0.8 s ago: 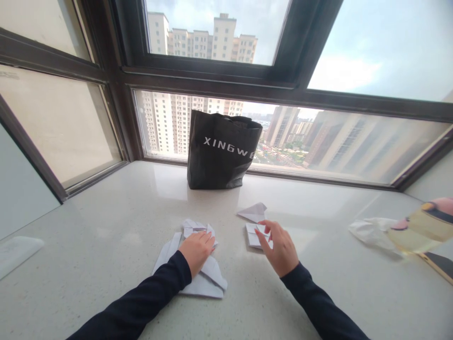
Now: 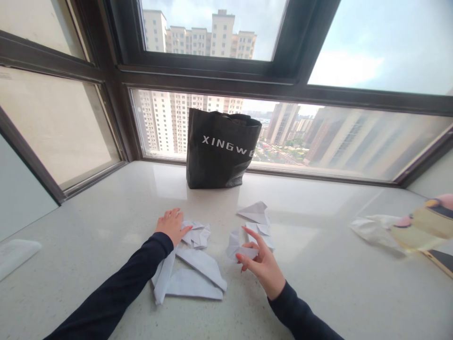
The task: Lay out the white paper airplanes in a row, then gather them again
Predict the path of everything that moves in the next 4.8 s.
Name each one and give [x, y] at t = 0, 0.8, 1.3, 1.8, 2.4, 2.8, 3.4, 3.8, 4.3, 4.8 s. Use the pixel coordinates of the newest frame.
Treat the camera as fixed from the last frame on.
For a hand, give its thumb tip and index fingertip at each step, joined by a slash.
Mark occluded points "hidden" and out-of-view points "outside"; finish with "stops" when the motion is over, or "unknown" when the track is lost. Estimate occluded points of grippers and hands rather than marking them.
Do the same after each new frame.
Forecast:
small winged white paper airplane: [239, 247] [244, 245] [243, 251] [241, 251] [236, 254] [245, 248] [244, 247] [244, 246] [242, 248] [252, 263]
small winged white paper airplane: [190, 229] [217, 233] [232, 240] [238, 248] [235, 252] [244, 246] [242, 244] [242, 245] [241, 247] [251, 263]
small winged white paper airplane: [197, 237] [197, 237] [197, 237] [197, 237] [204, 235] [203, 231] [237, 235] [241, 242] [242, 246] [252, 263]
left hand: [190, 224]/[187, 214] [223, 235]/[216, 227] [229, 248]/[225, 237] [233, 257]/[237, 241] [212, 245]/[213, 231] [206, 234]/[205, 238] [227, 245]/[226, 238] [233, 258]/[230, 255] [230, 256]/[229, 249] [226, 253]/[230, 242]
right hand: [239, 252]/[244, 227] [248, 252]/[248, 247] [242, 254]/[244, 242] [242, 255]/[250, 236] [239, 254]/[241, 265] [241, 252]/[243, 259] [239, 257]/[238, 259] [236, 256]/[234, 257] [241, 254]/[241, 253] [251, 272]/[256, 270]

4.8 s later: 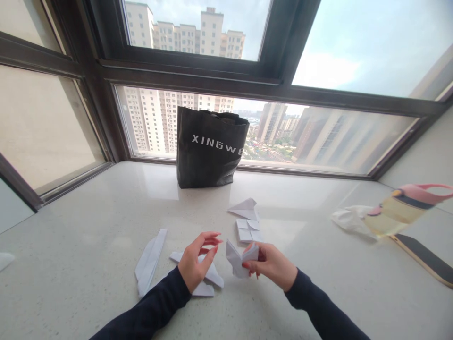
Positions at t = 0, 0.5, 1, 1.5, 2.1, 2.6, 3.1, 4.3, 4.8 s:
small winged white paper airplane: [241, 259] [254, 259] stops
small winged white paper airplane: [241, 259] [255, 259] [255, 259] hidden hidden hidden hidden hidden hidden
small winged white paper airplane: [241, 259] [254, 259] [254, 259] hidden hidden hidden hidden hidden hidden
long white paper airplane: [211, 273] [211, 273] [211, 273] [202, 264] [213, 242] [215, 242] [217, 248] [214, 252] [218, 253]
long white paper airplane: [202, 290] [202, 290] [202, 290] [202, 290] [186, 288] [199, 251] [203, 248] [213, 250] [216, 250]
left hand: [216, 250]/[220, 239] [210, 253]/[220, 247] [200, 259]/[208, 242] [187, 259]/[200, 256] [180, 296]/[186, 268] [204, 253]/[199, 239] [216, 264]/[204, 240] [162, 244]/[145, 243] [163, 246]/[154, 237]
right hand: [241, 268]/[246, 265] [257, 262]/[262, 246] [260, 262]/[266, 242] [254, 252]/[253, 244] [237, 244]/[234, 254] [236, 250]/[235, 269] [229, 260]/[231, 263] [223, 268]/[230, 284] [226, 268]/[231, 284]

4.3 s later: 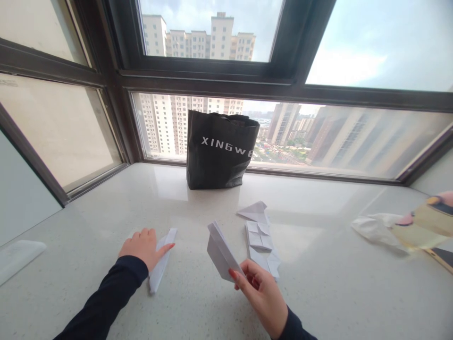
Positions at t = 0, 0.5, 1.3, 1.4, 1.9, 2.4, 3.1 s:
long white paper airplane: [223, 253] [226, 253] [219, 263] [218, 262] [219, 268] [226, 283] [279, 300]
long white paper airplane: [222, 250] [226, 251] [221, 260] [220, 260] [221, 266] [228, 283] [283, 301]
long white paper airplane: [161, 261] [162, 260] [218, 257] [219, 256] [220, 263] [227, 281] [282, 300]
left hand: [172, 242]/[156, 240] [173, 245]/[165, 236] [211, 273]/[210, 250] [213, 276]/[213, 250] [211, 275]/[217, 256] [211, 280]/[212, 282] [258, 291]/[255, 290]
right hand: [232, 271]/[239, 288] [234, 270]/[240, 287] [236, 271]/[238, 280] [235, 273]/[237, 281] [234, 275]/[234, 270] [240, 287]/[239, 293] [290, 292]/[299, 289]

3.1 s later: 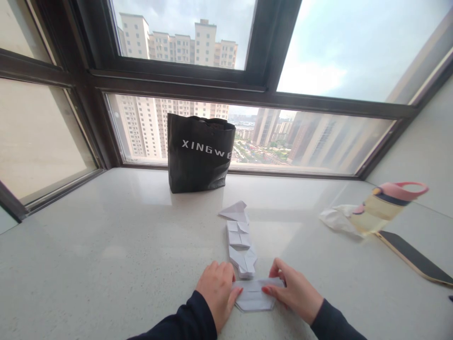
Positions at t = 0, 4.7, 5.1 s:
left hand: [236, 288]/[234, 288] [190, 265]/[201, 264] [190, 265]/[201, 264]

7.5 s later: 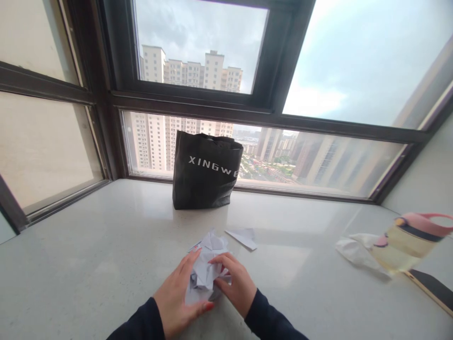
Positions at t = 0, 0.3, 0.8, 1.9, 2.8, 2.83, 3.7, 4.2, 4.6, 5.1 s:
left hand: [205, 298]/[201, 253] [178, 260]/[180, 242] [194, 291]/[197, 257] [177, 263]/[177, 239] [170, 262]/[182, 252] [173, 262]/[183, 254] [171, 252]/[179, 240] [168, 257]/[176, 243] [180, 261]/[186, 249] [160, 246]/[165, 234]
right hand: [222, 283]/[208, 266] [235, 252]/[237, 226] [220, 255]/[222, 250] [216, 236]/[216, 223] [225, 232]/[219, 223] [226, 230]/[221, 223] [222, 246]/[219, 241] [229, 304]/[219, 246] [221, 275]/[208, 261] [232, 253]/[226, 257]

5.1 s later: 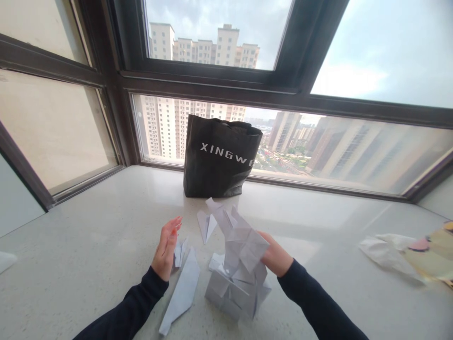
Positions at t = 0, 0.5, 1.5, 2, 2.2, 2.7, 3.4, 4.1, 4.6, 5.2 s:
left hand: [173, 233]/[177, 221] [181, 239]/[182, 225] [191, 252]/[200, 242] [197, 260]/[206, 253] [199, 265]/[209, 251] [195, 252]/[202, 243] [190, 250]/[200, 245] [201, 322]/[209, 288] [219, 302]/[222, 274] [239, 324]/[246, 300]
right hand: [246, 246]/[239, 249] [244, 263]/[246, 235] [247, 256]/[240, 233] [253, 333]/[221, 259] [247, 315]/[221, 255] [234, 267]/[234, 237] [233, 297]/[218, 287] [230, 249]/[228, 234] [214, 225]/[212, 217] [196, 215]/[198, 209]

